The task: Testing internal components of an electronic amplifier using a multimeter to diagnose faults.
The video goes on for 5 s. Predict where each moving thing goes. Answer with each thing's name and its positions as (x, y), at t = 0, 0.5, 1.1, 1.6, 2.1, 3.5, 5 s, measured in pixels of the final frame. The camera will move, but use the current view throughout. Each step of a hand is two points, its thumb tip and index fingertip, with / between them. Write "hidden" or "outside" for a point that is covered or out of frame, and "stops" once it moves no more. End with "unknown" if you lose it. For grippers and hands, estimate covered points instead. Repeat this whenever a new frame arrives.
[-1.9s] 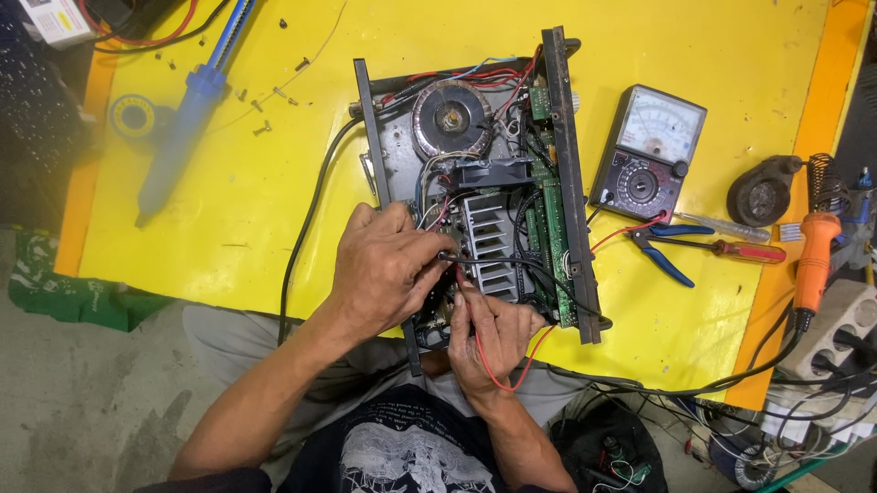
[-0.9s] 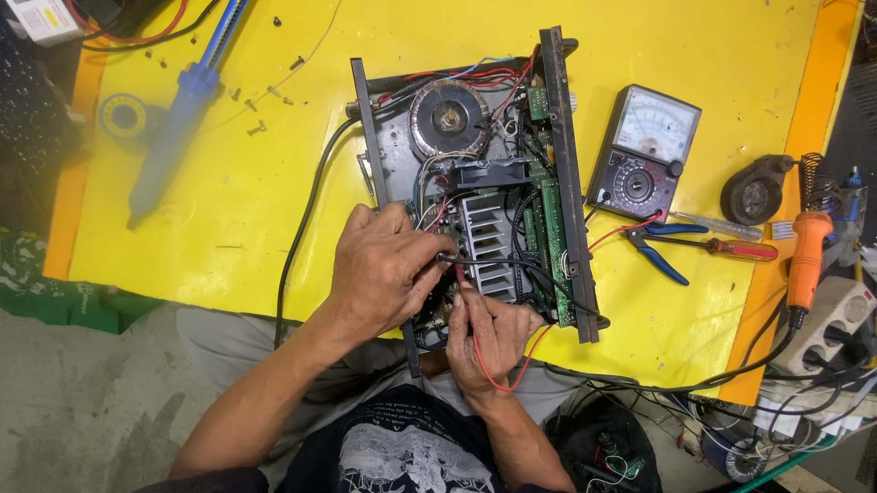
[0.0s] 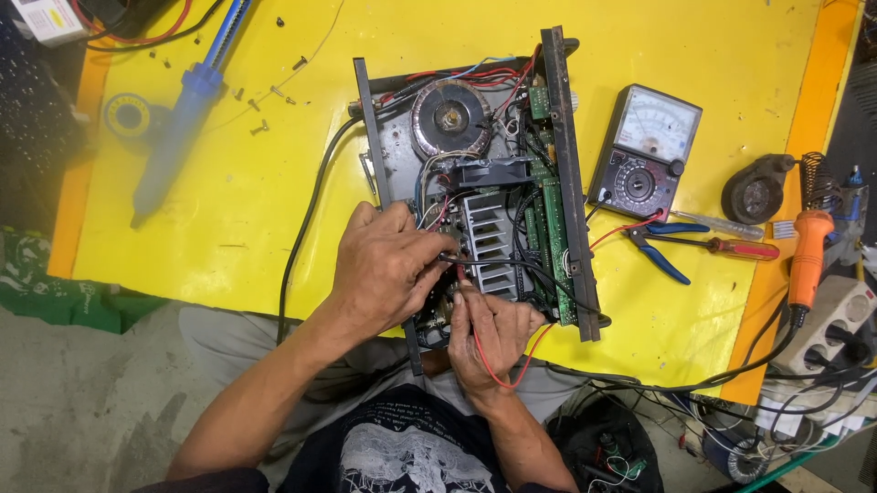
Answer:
red multimeter probe: (459, 273) (460, 270) (460, 266) (456, 265) (457, 272) (450, 246) (453, 244)
black multimeter probe: (449, 257) (449, 257) (447, 265) (445, 267) (430, 244) (443, 247) (442, 248)
left hand: (445, 259)/(451, 248) (446, 258)/(452, 249) (448, 262)/(445, 259) (448, 264)/(443, 260) (429, 244)/(436, 237) (436, 247)/(441, 240) (441, 248)/(443, 243)
right hand: (458, 293)/(463, 287) (457, 292)/(460, 286) (455, 293)/(455, 290) (449, 292)/(453, 281) (458, 301)/(461, 284) (461, 260)/(468, 254) (464, 259)/(468, 256)

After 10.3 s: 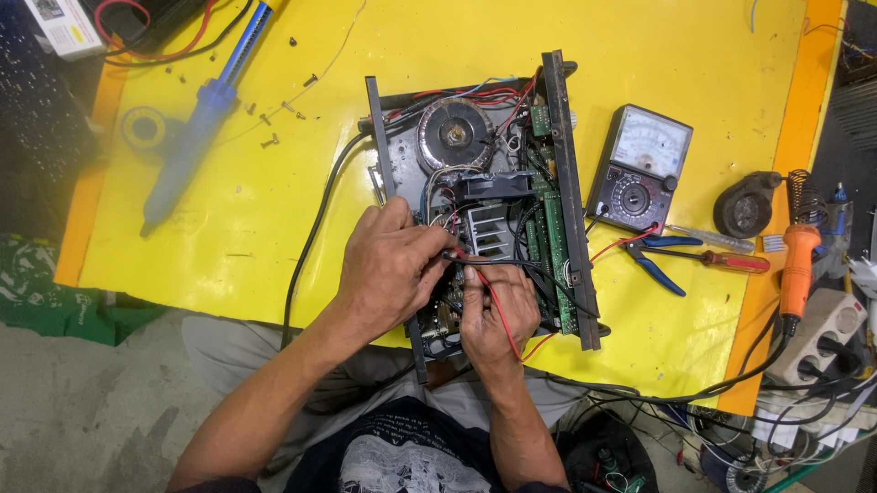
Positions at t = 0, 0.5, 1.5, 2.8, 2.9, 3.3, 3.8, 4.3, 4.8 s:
black multimeter probe: (452, 256) (452, 256) (437, 238) (452, 247) (454, 245) (452, 245) (454, 245) (451, 241) (455, 236)
left hand: (448, 255)/(451, 250) (450, 256)/(451, 248) (432, 244)/(439, 235) (444, 246)/(446, 238) (447, 246)/(446, 241) (446, 240)/(447, 238) (444, 243)/(450, 234) (446, 241)/(452, 232) (446, 236)/(453, 229)
right hand: (472, 268)/(469, 261) (472, 269)/(470, 264) (489, 274)/(487, 268) (472, 255)/(473, 245) (471, 251)/(472, 243) (466, 252)/(468, 244) stops

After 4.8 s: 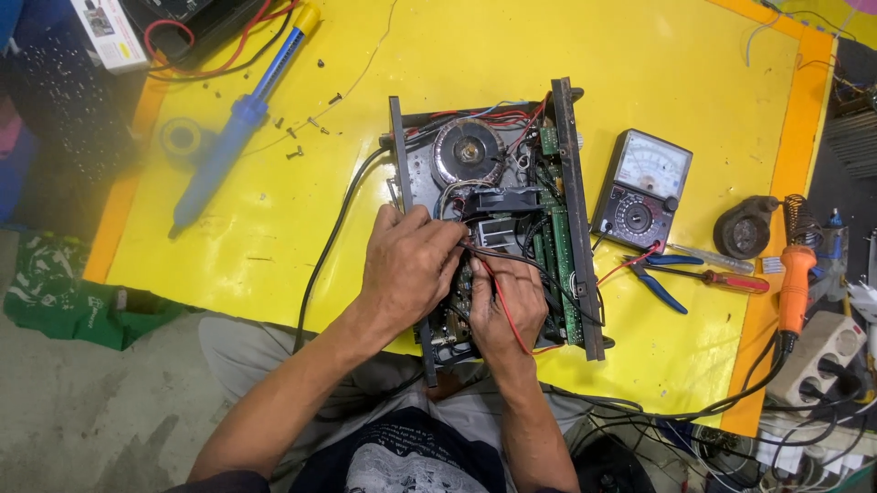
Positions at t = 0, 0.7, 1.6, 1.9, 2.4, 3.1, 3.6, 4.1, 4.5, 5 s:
red multimeter probe: (473, 249) (473, 258) (473, 260) (484, 251) (465, 285) (461, 267) stops
black multimeter probe: (467, 245) (468, 247) (468, 239) (464, 218) (458, 226) (457, 230) stops
left hand: (459, 245)/(466, 238) (460, 245)/(463, 241) (457, 241)/(460, 238) (457, 228)/(454, 225) (451, 248)/(443, 243) (454, 245)/(441, 244) (453, 244)/(441, 244) (452, 244)/(442, 242) (452, 244)/(444, 241) (454, 248)/(445, 248)
right hand: (475, 263)/(478, 255) (473, 263)/(479, 258) (469, 263)/(472, 256) (495, 279)/(493, 263) (465, 300)/(470, 298) (461, 279)/(468, 272) stops

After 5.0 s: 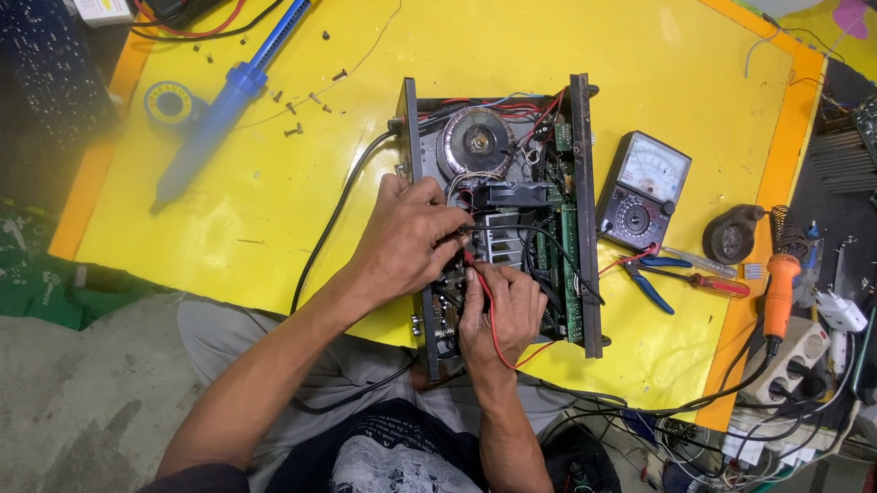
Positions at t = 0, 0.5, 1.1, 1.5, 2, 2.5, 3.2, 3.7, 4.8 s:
red multimeter probe: (470, 257) (472, 275) (473, 277) (473, 278) (472, 277) (468, 277) (470, 278) (469, 275) (473, 286)
right hand: (469, 269)/(476, 264) (478, 290)/(482, 282) (476, 291)/(480, 285) (478, 293)/(481, 287) (477, 292)/(480, 287) (473, 291)/(477, 289) (476, 293)/(479, 287) (474, 288)/(478, 281) (480, 301)/(485, 295)

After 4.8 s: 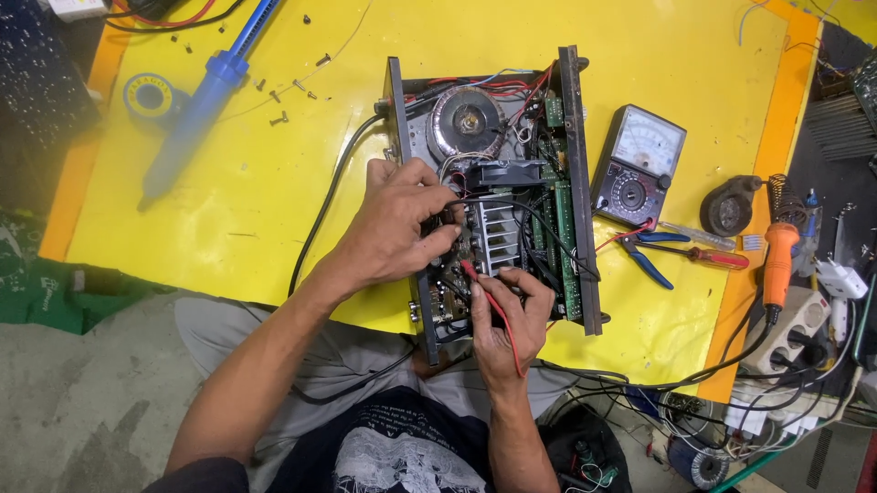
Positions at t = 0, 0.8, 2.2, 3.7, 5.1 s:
black multimeter probe: (456, 203) (462, 230) stops
left hand: (455, 230)/(453, 223) (458, 248)/(456, 240) (455, 245)/(456, 243) (460, 248)/(458, 240) (455, 254)/(457, 248)

